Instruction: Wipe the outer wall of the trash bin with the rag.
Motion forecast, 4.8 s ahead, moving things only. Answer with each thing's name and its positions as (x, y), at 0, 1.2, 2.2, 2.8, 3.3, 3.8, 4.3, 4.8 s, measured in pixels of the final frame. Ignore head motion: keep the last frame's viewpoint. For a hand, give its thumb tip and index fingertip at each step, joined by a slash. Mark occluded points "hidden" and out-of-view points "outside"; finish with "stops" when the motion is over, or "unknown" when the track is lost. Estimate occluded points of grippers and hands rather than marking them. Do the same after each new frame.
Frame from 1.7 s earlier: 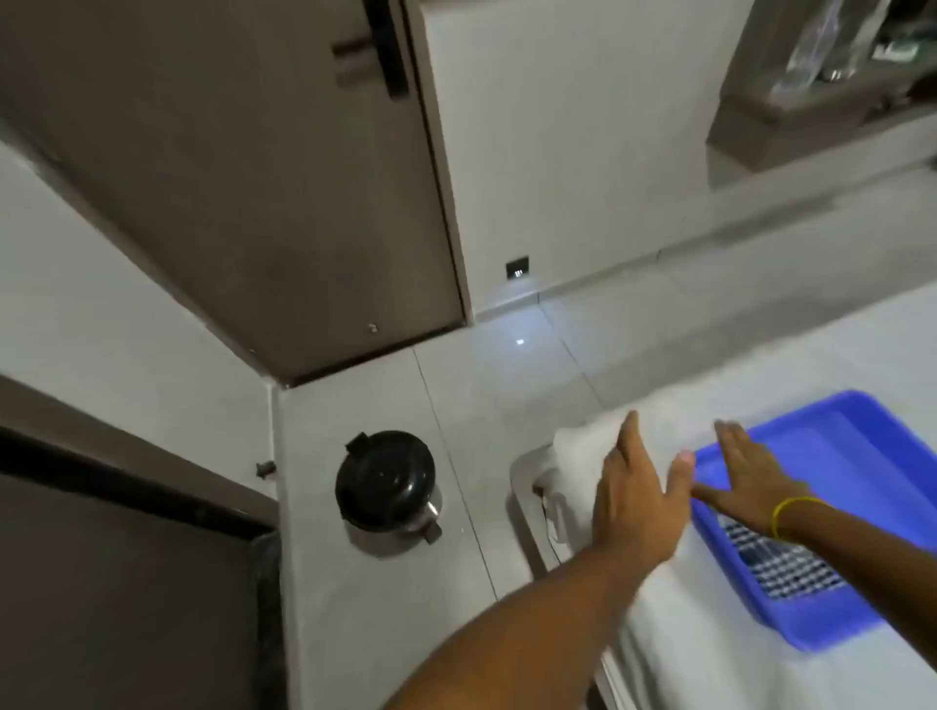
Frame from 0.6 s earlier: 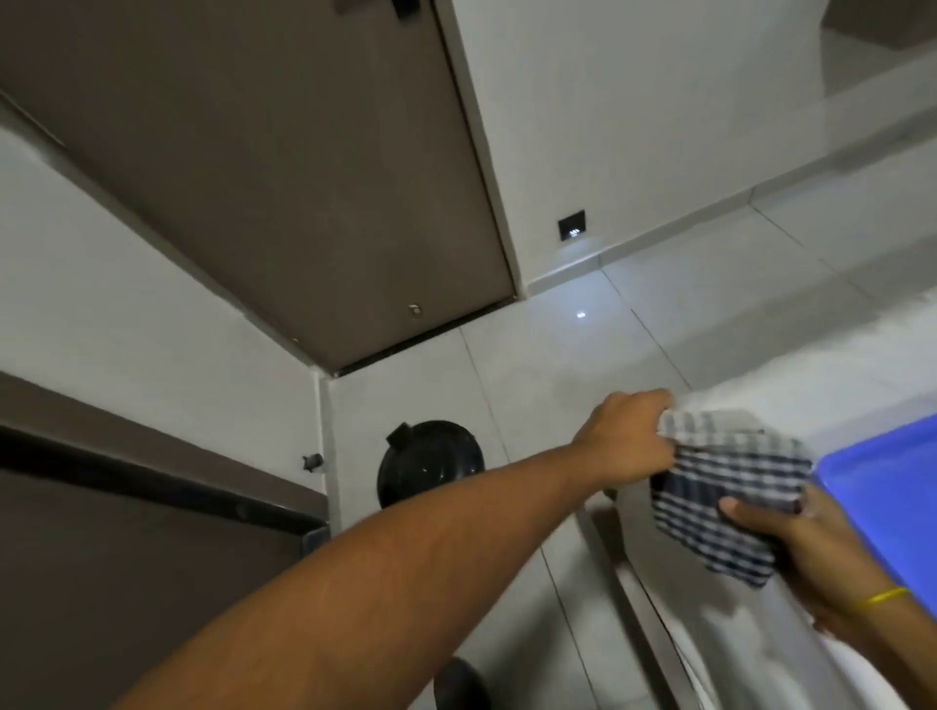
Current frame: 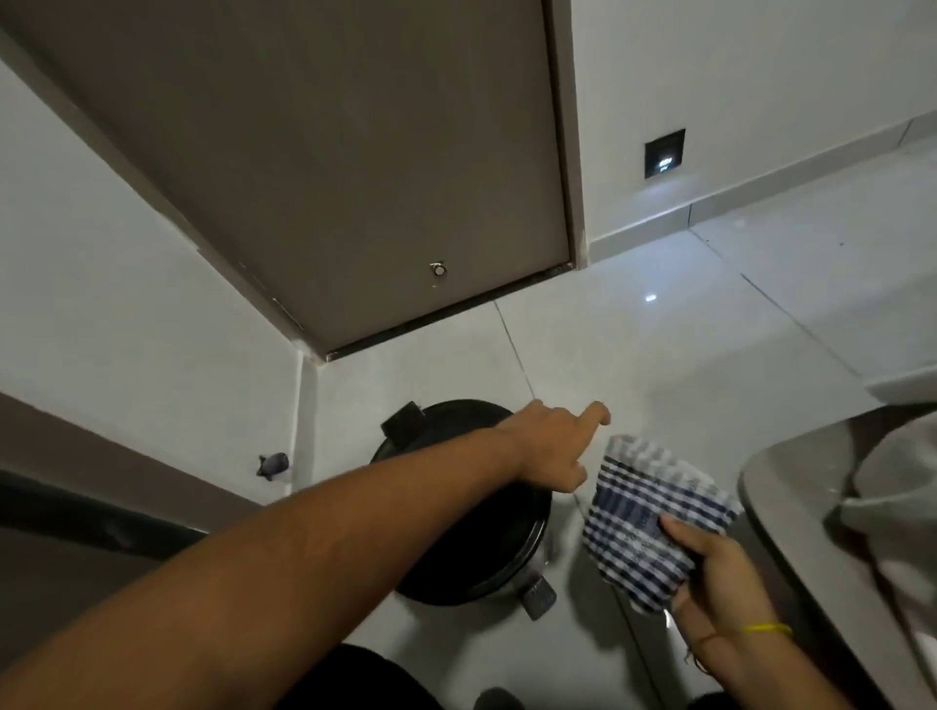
blue and white checkered rag: (654, 520) (583, 485) (545, 486) (545, 492) (574, 444) (597, 442) (570, 460) (533, 458)
dark pedal trash bin with black lid: (471, 520) (497, 504) (513, 508) (513, 494) (507, 500) (511, 485) (495, 463) (485, 443)
left hand: (576, 467)/(598, 422) (484, 446)/(473, 450) (504, 455)/(492, 457) (506, 413)/(491, 423) (536, 517)/(532, 487) (523, 460)/(516, 442) (520, 454)/(515, 438) (496, 402)/(488, 390)
right hand: (662, 520)/(639, 502) (580, 513)/(578, 478) (519, 519)/(519, 480) (524, 530)/(510, 484) (561, 470)/(565, 440) (583, 468)/(586, 442) (554, 492)/(565, 454) (512, 502)/(532, 448)

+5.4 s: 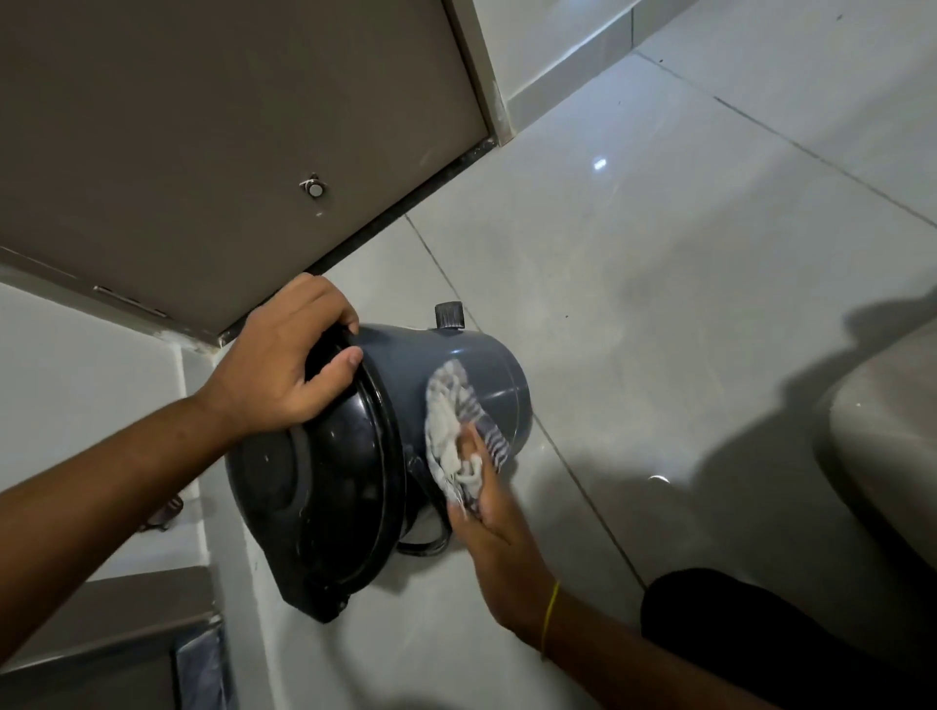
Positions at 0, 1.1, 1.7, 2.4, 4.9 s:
blue and white checkered rag: (460, 433) (452, 407) (453, 429) (504, 446) (469, 582)
dark pedal trash bin with black lid: (381, 451) (356, 533) (335, 539) (386, 557) (341, 662)
left hand: (357, 341)/(349, 336) (320, 407)/(299, 434) (270, 409)/(263, 441) (378, 586)/(358, 579) outside/(252, 703)
right hand: (439, 499)/(443, 422) (441, 434)/(441, 394) (438, 464)/(445, 418) (508, 468)/(500, 445) (447, 577)/(451, 549)

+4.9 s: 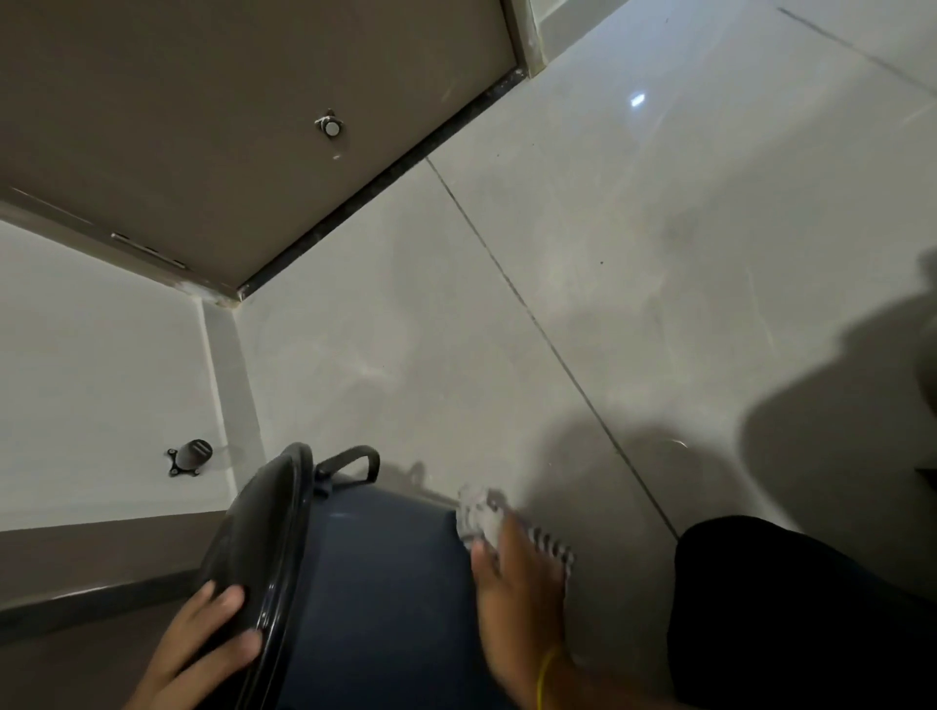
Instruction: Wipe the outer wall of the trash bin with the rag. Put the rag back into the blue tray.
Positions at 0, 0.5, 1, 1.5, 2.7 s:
blue and white checkered rag: (502, 527) (461, 535) (544, 351) (721, 239) hidden
dark pedal trash bin with black lid: (373, 600) (390, 508) (434, 425) (562, 396) hidden
left hand: (295, 646)/(289, 634) (332, 402)/(342, 401) (466, 252)/(433, 270) (603, 181)/(571, 199) unknown
right hand: (480, 521)/(483, 495) (457, 616)/(429, 578) (550, 366)/(547, 346) (742, 236)/(742, 229) unknown

